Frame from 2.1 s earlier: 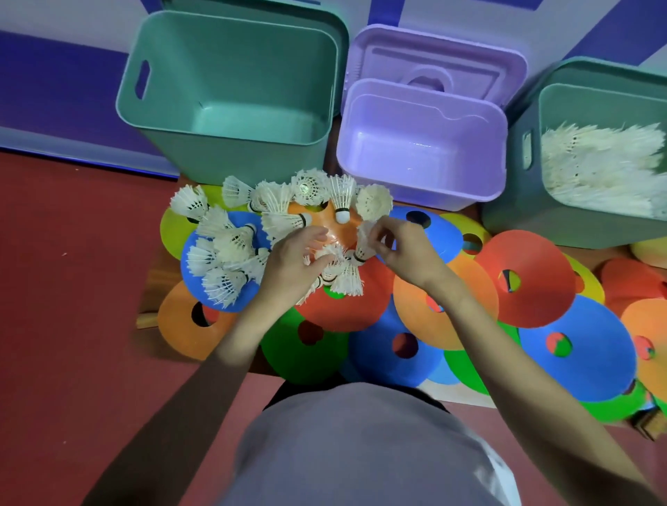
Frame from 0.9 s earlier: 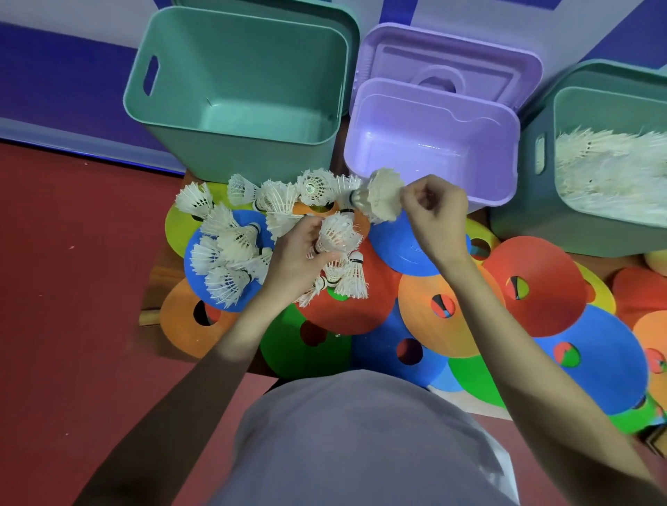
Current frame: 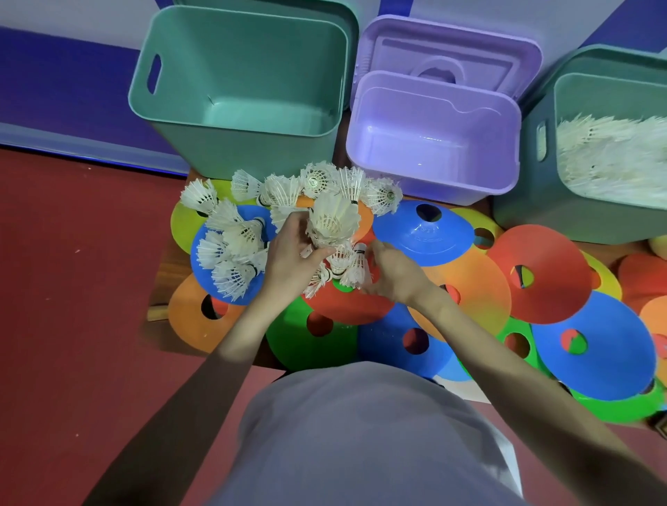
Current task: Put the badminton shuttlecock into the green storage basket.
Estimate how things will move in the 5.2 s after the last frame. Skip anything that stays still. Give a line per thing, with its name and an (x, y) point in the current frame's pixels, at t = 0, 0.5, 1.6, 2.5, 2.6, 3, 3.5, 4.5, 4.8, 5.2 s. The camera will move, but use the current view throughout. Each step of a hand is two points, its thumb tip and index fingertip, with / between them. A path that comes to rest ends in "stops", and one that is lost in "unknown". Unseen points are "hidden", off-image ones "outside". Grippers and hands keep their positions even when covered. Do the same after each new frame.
stack of white shuttlecocks: (332, 219) (337, 223) (344, 225) (549, 235) (592, 229) outside outside outside stops
white shuttlecock: (355, 267) (393, 230) hidden hidden hidden hidden hidden hidden hidden hidden
white shuttlecock: (339, 260) (339, 260) (361, 266) hidden hidden hidden hidden hidden hidden hidden
left hand: (333, 249)/(318, 218) (333, 251)/(321, 221) (343, 258)/(332, 220) (531, 265)/(520, 218) (579, 262)/(563, 212) outside outside outside (636, 177)/(641, 158) (464, 243)/(468, 221)
right hand: (362, 285)/(372, 261) (413, 239)/(412, 248) (365, 278)/(370, 273) (603, 256)/(590, 256) (648, 253)/(630, 252) outside outside outside outside (537, 270)/(533, 245)

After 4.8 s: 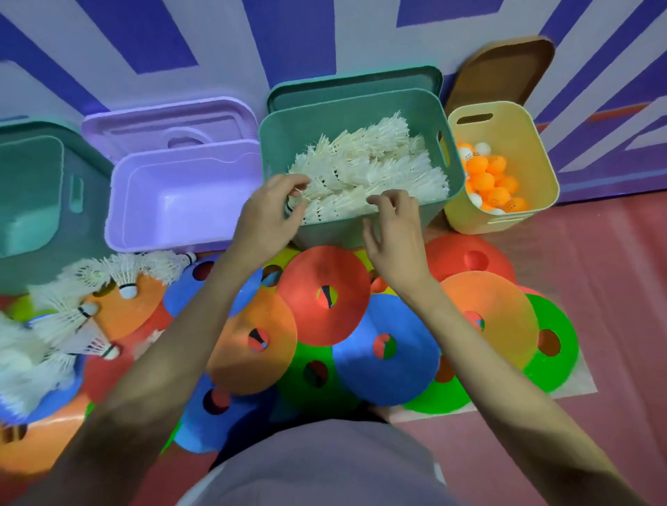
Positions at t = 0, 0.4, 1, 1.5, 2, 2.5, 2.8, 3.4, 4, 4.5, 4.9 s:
stack of white shuttlecocks: (167, 265) (167, 265) (167, 265) (167, 266) (132, 321) (83, 349) (78, 356) (84, 351) (80, 334) (87, 322) (83, 321)
white shuttlecock: (149, 342) (149, 342) (149, 342) (149, 342) (149, 342) (151, 351) (153, 346) (89, 341) hidden hidden hidden
white shuttlecock: (125, 273) (125, 273) (125, 273) (125, 273) (125, 273) (125, 273) (125, 273) (125, 273) (122, 271) (93, 312) hidden
white shuttlecock: hidden hidden hidden hidden (120, 279) (120, 279) (120, 279) (120, 279) (112, 279) (105, 280) (38, 312)
left hand: (308, 201)/(312, 182) (187, 307)/(186, 285) (109, 332)/(108, 310) (106, 328)/(107, 305) (101, 349)/(82, 307) (65, 378)/(45, 351) (53, 390)/(43, 360) (63, 383)/(60, 352) (50, 366)/(48, 340) (65, 350)/(51, 328) (77, 348)/(63, 329)
right hand: (375, 220)/(378, 200) (270, 308)/(265, 284) (165, 277)/(181, 271) (171, 261)/(177, 275) (129, 311)/(133, 325) (136, 372)/(145, 364) (140, 360)/(148, 364) (63, 372)/(74, 365) (110, 274)/(102, 254) (116, 278)/(125, 279) (48, 325)/(57, 322)

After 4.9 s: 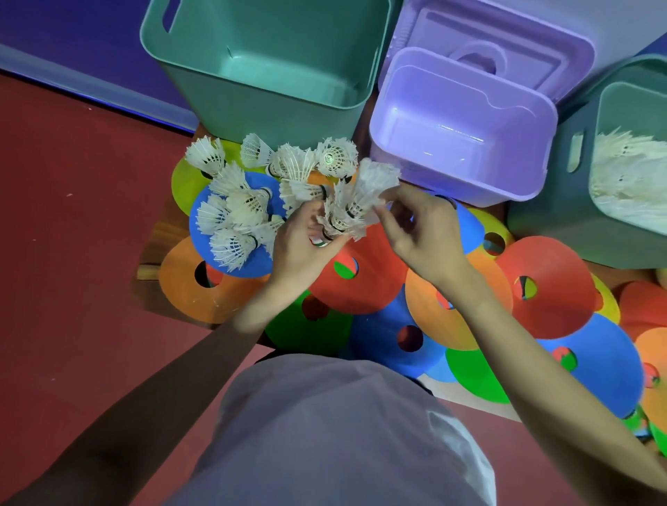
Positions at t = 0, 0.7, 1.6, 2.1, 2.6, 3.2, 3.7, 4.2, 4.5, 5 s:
stack of white shuttlecocks: (351, 207) (315, 200) (394, 219) (551, 222) outside outside outside outside outside outside
white shuttlecock: (337, 158) (338, 155) (445, 198) hidden hidden hidden hidden hidden hidden hidden
left hand: (351, 232)/(328, 204) (312, 236)/(292, 209) (383, 249)/(367, 219) (516, 252)/(506, 219) outside outside outside outside outside (495, 220)/(495, 203)
right hand: (379, 202)/(381, 203) (353, 165)/(362, 170) (461, 204)/(459, 230) (622, 234)/(608, 233) outside outside outside outside outside (560, 264)/(563, 242)

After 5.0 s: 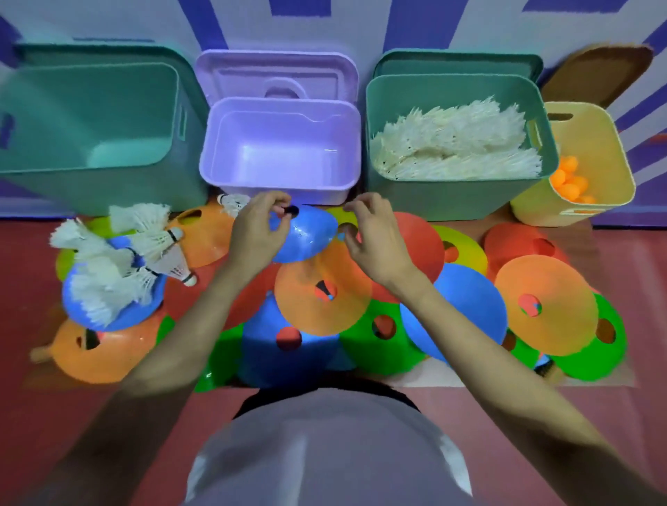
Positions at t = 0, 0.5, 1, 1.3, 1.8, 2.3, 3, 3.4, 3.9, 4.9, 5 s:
stack of white shuttlecocks: (174, 265) (174, 265) (168, 269) (151, 288) (105, 301) (105, 307) (84, 313) (76, 311) (71, 303) (59, 301) (61, 300)
white shuttlecock: (156, 242) (156, 242) (156, 242) (156, 242) (149, 251) (157, 241) (114, 301) hidden hidden hidden hidden
white shuttlecock: (107, 267) (107, 267) (107, 267) (107, 267) (107, 267) (107, 267) (107, 267) (107, 266) (54, 255) (53, 294) hidden
left hand: (289, 213)/(291, 199) (152, 280)/(152, 264) (120, 309)/(121, 293) (138, 312)/(127, 286) (109, 321)/(91, 298) (107, 329)/(87, 304) (95, 329)/(80, 303) (81, 329)/(59, 310) (72, 322)/(57, 304) (68, 323)/(42, 308) (69, 325)/(43, 309)
right hand: (356, 231)/(354, 213) (218, 276)/(206, 252) (173, 274)/(174, 265) (157, 285)/(155, 281) (116, 265)/(129, 257) (136, 244)/(144, 247) (87, 301)/(91, 307) (102, 261)/(127, 249) (77, 245)/(72, 250) (118, 299)/(135, 275) (126, 291)/(139, 274)

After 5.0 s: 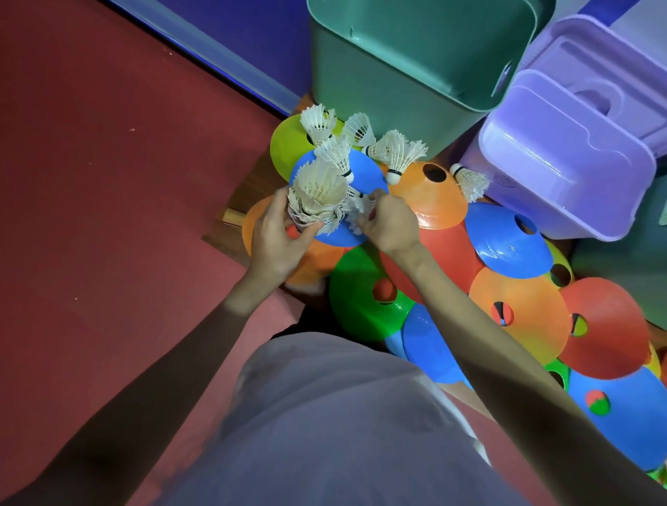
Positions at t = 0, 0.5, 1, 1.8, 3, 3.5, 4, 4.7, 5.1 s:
stack of white shuttlecocks: (318, 194) (322, 202) (317, 195) (292, 197) (313, 183) (312, 180) (377, 188) (630, 250) outside
white shuttlecock: (360, 209) (378, 180) (324, 180) hidden hidden hidden hidden hidden hidden
white shuttlecock: hidden hidden hidden (353, 186) (327, 160) hidden hidden hidden hidden
white shuttlecock: hidden hidden hidden hidden (346, 196) (342, 197) (453, 188) outside hidden
left hand: (318, 223)/(304, 195) (317, 225)/(305, 193) (314, 221)/(296, 194) (284, 227)/(268, 204) (303, 223)/(289, 193) (304, 219)/(286, 192) (355, 224)/(345, 189) (576, 266)/(574, 233) outside
right hand: (359, 214)/(372, 204) (405, 179)/(400, 180) (344, 174)/(350, 172) (375, 191)/(369, 197) (368, 143)/(355, 160) (354, 204)/(354, 188) (436, 207)/(475, 161) outside/(652, 269) outside

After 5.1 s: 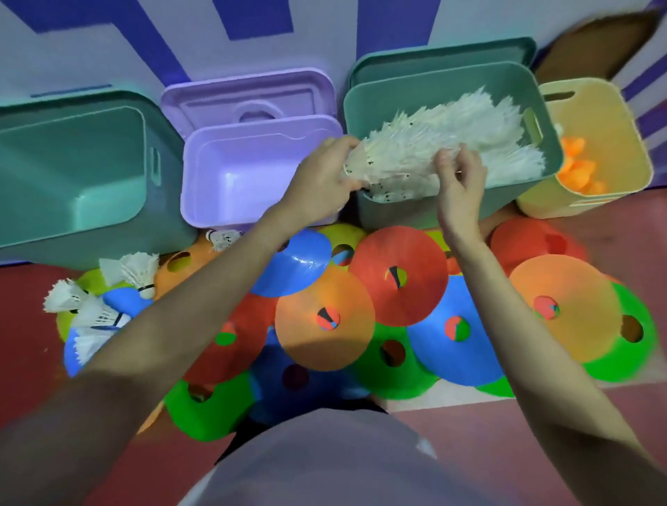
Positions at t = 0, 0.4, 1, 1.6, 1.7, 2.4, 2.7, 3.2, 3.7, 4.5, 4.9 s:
stack of white shuttlecocks: (401, 153) (443, 82) (423, 102) (406, 105) (406, 105) (406, 105) (406, 105) hidden hidden hidden hidden
stack of white shuttlecocks: (141, 272) (141, 272) (141, 272) (141, 272) (141, 272) (141, 272) (141, 272) (118, 294) (76, 343) (63, 355) (32, 362)
white shuttlecock: (99, 313) (99, 313) (99, 313) (99, 313) (99, 313) (99, 313) (99, 313) (99, 313) (102, 309) (60, 305) (73, 332)
left hand: (358, 185)/(354, 153) (399, 108)/(405, 79) (375, 122)/(381, 102) (367, 134)/(370, 106) (354, 142)/(354, 115) (167, 305)/(162, 284) (119, 327)/(114, 308) (113, 346)/(102, 327) (74, 365)/(64, 353) (62, 377)/(45, 365) (56, 384)/(38, 369)
right hand: (438, 155)/(435, 176) (481, 82)/(479, 93) (460, 99)/(452, 100) (433, 126)/(454, 105) (417, 136)/(434, 114) (220, 286)/(215, 265) (162, 292)/(139, 258) (124, 291)/(126, 293) (76, 328)/(61, 319) (24, 323)/(27, 328) (15, 360)/(10, 353)

